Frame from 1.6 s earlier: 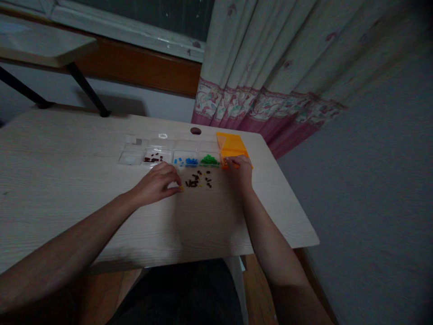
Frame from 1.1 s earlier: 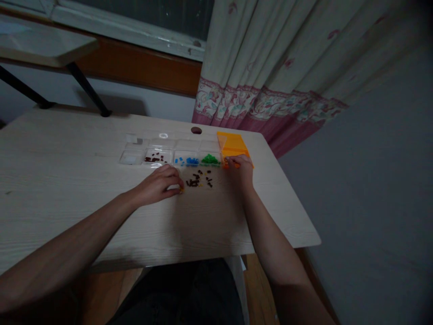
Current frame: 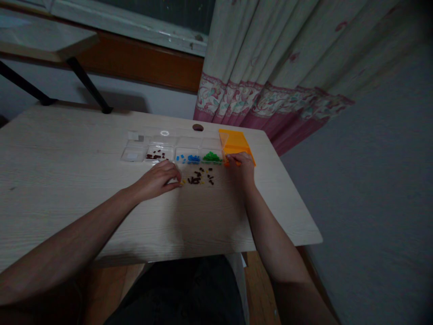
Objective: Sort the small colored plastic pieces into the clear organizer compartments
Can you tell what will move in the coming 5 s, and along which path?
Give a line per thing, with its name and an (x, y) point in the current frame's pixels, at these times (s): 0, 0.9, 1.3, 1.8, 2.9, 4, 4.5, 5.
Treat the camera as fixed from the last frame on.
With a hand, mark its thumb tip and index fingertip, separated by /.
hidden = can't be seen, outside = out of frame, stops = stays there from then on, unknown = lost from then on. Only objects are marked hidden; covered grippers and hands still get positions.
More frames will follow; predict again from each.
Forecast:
small yellow plastic piece: (181, 185) (182, 182) (181, 181) (181, 180) (181, 181) (180, 180) (179, 174) hidden
left hand: (181, 184)/(180, 182) (182, 184)/(179, 180) (182, 182)/(180, 181) (179, 180)/(182, 179) (180, 180)/(178, 179) (180, 180)/(178, 179) (179, 174)/(176, 176) (163, 156)/(162, 158)

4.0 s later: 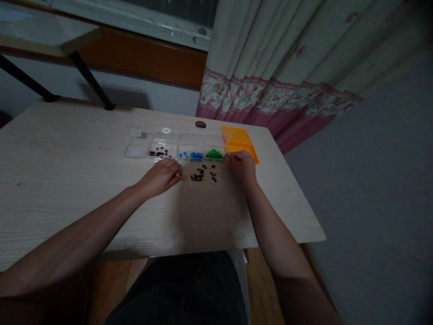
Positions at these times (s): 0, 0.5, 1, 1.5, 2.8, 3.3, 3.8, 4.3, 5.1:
small yellow plastic piece: (183, 177) (182, 171) hidden hidden (128, 152) stops
small yellow plastic piece: (186, 178) (186, 178) (186, 178) (186, 178) (187, 177) (186, 178) (185, 174) (183, 166) hidden
left hand: (183, 177)/(181, 176) (182, 171)/(179, 173) (167, 152)/(165, 155) (127, 133)/(126, 135) (184, 180)/(189, 175) (186, 179)/(185, 178) (185, 175)/(183, 175) (182, 167)/(180, 169) (132, 138)/(132, 141)

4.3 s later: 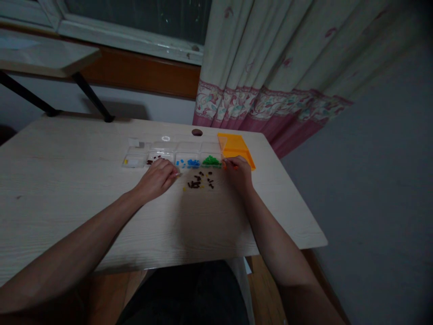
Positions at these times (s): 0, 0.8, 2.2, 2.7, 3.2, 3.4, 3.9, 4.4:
left hand: (179, 175)/(177, 177) (129, 149)/(130, 152) (186, 196)/(186, 188) (183, 196)/(180, 186) (175, 194)/(172, 189) (178, 190)/(174, 187) (168, 169)/(166, 168) (144, 155)/(142, 156)
right hand: (226, 160)/(223, 163) (226, 160)/(223, 162) (227, 160)/(224, 162) (226, 160)/(223, 162) (210, 176)/(208, 176) (205, 187)/(203, 185) (204, 185)/(203, 186) (204, 175)/(203, 176)

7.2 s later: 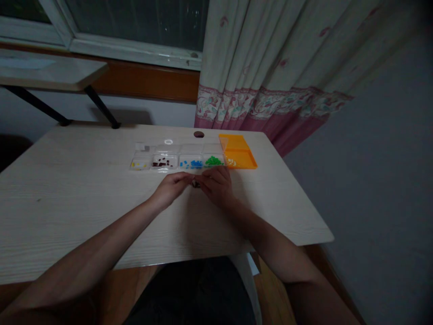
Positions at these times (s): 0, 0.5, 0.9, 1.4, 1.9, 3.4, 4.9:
left hand: (193, 177)/(195, 181) (161, 158)/(160, 164) (143, 157)/(139, 162) (140, 153)/(135, 159) (191, 180)/(195, 182) (187, 177)/(190, 181) (157, 158)/(153, 164)
right hand: (198, 181)/(194, 179) (218, 164)/(217, 166) (212, 174)/(210, 174) (212, 173)/(211, 174) (201, 177)/(198, 177) (199, 177)/(192, 169) (209, 176)/(207, 175)

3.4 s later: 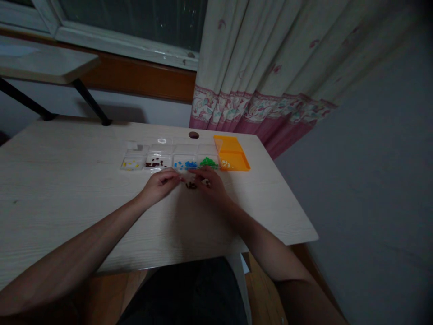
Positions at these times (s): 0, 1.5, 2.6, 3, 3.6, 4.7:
left hand: (182, 178)/(184, 182) (151, 158)/(146, 164) (177, 179)/(170, 186) (178, 180)/(170, 186) (186, 185)/(189, 181) (180, 176)/(178, 182)
right hand: (194, 179)/(187, 170) (203, 177)/(201, 176) (204, 177)/(201, 176) (202, 175)/(201, 176) (192, 176)/(191, 177) (189, 181)/(182, 177)

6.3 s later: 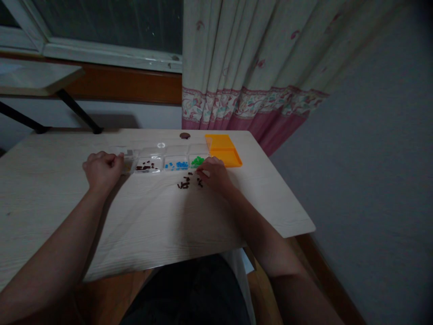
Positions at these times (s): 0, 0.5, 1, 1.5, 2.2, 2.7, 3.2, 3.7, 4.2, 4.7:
left hand: (121, 156)/(117, 165) (174, 182)/(174, 180) (170, 178)/(170, 187) (161, 169)/(160, 171) (122, 153)/(121, 155) (120, 155)/(120, 161) (125, 155)/(124, 163) (172, 187)/(174, 183) (176, 191)/(177, 188) (175, 186)/(172, 186)
right hand: (198, 171)/(197, 171) (183, 176)/(182, 176) (175, 183)/(171, 182) (193, 168)/(188, 164) (204, 172)/(202, 172) (200, 173)/(201, 174) (200, 172)/(202, 175) (200, 174)/(198, 175) (194, 184)/(189, 181) (190, 183)/(186, 180)

